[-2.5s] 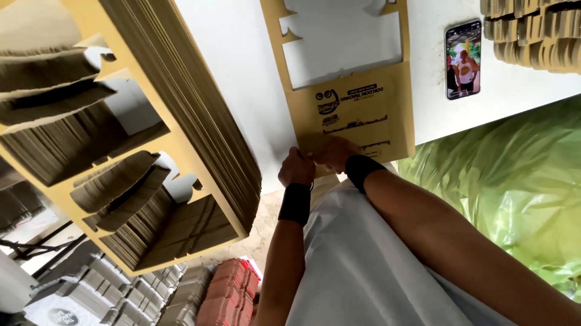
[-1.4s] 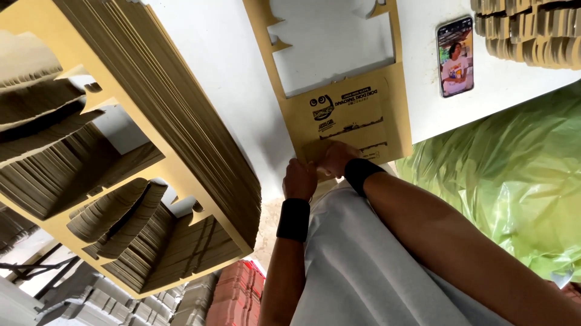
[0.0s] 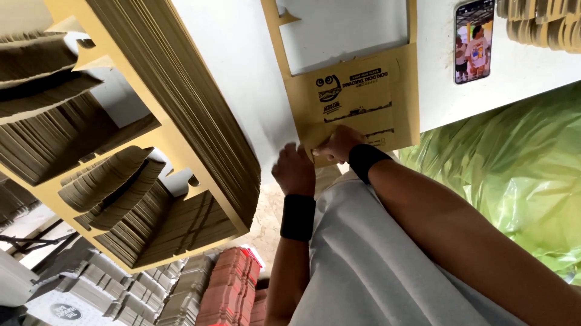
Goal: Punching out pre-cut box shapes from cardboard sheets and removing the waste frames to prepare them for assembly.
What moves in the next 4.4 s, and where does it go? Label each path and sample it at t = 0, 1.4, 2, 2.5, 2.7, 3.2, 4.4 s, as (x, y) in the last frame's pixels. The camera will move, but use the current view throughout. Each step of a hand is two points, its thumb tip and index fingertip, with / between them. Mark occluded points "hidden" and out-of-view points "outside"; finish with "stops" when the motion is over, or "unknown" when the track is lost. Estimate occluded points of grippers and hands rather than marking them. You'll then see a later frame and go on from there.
left hand: (301, 151)/(298, 153) (315, 156)/(309, 158) (319, 151)/(309, 158) (325, 154)/(315, 159) (325, 153)/(319, 166) (326, 160)/(325, 159) (324, 166)/(335, 164)
right hand: (314, 151)/(327, 158) (318, 150)/(333, 155) (323, 148)/(333, 154) (323, 151)/(334, 154) (329, 152)/(338, 156) (316, 155)/(331, 160) (357, 147)/(377, 151)

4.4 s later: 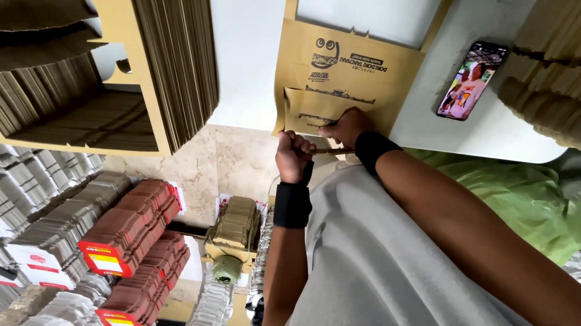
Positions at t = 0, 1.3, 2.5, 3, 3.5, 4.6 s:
printed die-cut brown cardboard sheets: (354, 54) (345, 69) (339, 64) stops
left hand: (280, 134)/(291, 137) (279, 131)/(257, 105) (360, 151)/(392, 101) (355, 151)/(388, 101) (362, 155)/(388, 100) (346, 132)/(382, 102)
right hand: (320, 129)/(335, 142) (376, 157)/(369, 157) (368, 153)/(348, 162) (370, 157)/(350, 161) (371, 152)/(350, 158) (377, 153)/(366, 159)

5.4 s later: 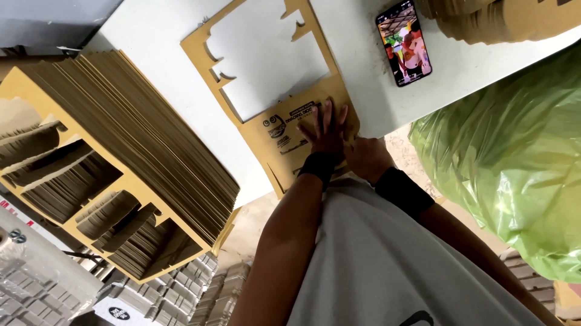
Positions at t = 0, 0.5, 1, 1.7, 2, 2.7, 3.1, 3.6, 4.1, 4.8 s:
printed die-cut brown cardboard sheets: (291, 107) (293, 110) (298, 107) (303, 107) (303, 107) (304, 103) (306, 104) (307, 109) (309, 110) (301, 111)
left hand: (347, 141)/(345, 105) (331, 146)/(331, 112) (263, 147)/(248, 141) (266, 143)/(254, 137) (279, 181)/(269, 176) (284, 175)/(279, 170) (280, 168)/(274, 161) (268, 159)/(261, 146) (268, 137)/(268, 137) (269, 138)/(269, 142)
right hand: (346, 148)/(357, 156) (364, 161)/(368, 155) (376, 151)/(380, 148) (376, 147)/(380, 145) (364, 141)/(373, 144) (364, 140)/(374, 140) (374, 137)/(382, 141) (379, 137)/(384, 144) (377, 139)/(390, 138) (271, 142)/(280, 152)

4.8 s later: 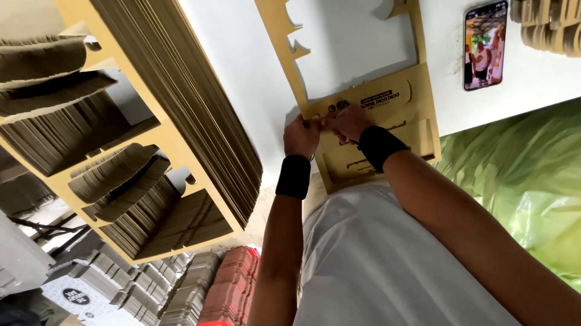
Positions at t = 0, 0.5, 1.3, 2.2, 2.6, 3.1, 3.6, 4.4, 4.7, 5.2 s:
left hand: (318, 117)/(312, 122) (315, 117)/(313, 124) (313, 141)/(307, 135) (316, 143)/(310, 143) (328, 151)/(319, 144) (326, 158)/(314, 160) (329, 155)/(317, 160) (326, 146)/(330, 157) (323, 147)/(329, 157) (329, 150)/(324, 153)
right hand: (325, 121)/(336, 133) (329, 120)/(334, 129) (327, 122)/(337, 132) (320, 147)/(341, 153) (342, 153)/(350, 152) (327, 140)/(338, 144) (326, 139)/(335, 145) (321, 145)/(335, 146) (323, 144)/(333, 142) (320, 139)/(338, 145)

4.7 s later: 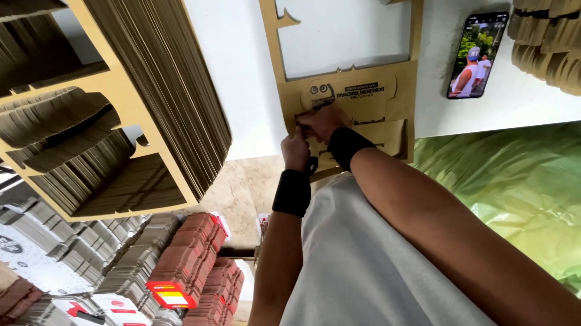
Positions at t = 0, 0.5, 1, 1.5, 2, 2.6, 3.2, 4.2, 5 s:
left hand: (298, 127)/(303, 139) (303, 131)/(298, 134) (311, 121)/(298, 125) (310, 125)/(298, 126) (307, 119)/(288, 112) (309, 115)/(300, 109) (309, 113)/(304, 109) (304, 122)/(290, 109) (288, 107)/(270, 91)
right hand: (298, 124)/(309, 124) (296, 118)/(313, 128) (315, 142)/(325, 152) (316, 143)/(327, 151) (308, 104)/(316, 124) (305, 100)/(320, 111) (309, 112)/(314, 123) (299, 101)/(312, 124) (397, 100)/(414, 87)

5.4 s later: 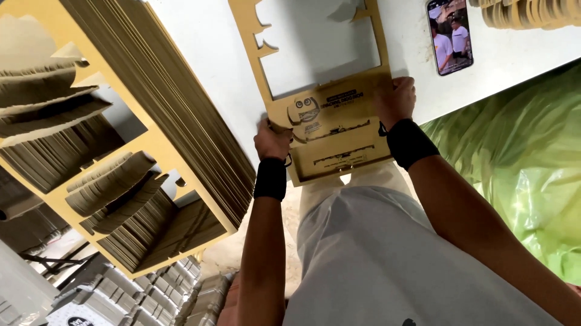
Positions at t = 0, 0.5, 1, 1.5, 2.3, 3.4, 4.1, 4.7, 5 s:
left hand: (292, 131)/(274, 121) (312, 116)/(288, 95) (373, 91)/(319, 68) (368, 94)/(313, 71) (367, 94)/(311, 70) (384, 105)/(329, 76) (389, 107)/(328, 79) (385, 105)/(324, 77) (378, 110)/(327, 77)
right hand: (379, 90)/(396, 85) (384, 93)/(390, 90) (383, 96)/(386, 97) (362, 86)/(377, 104) (366, 96)/(391, 103) (385, 113)/(390, 107) stops

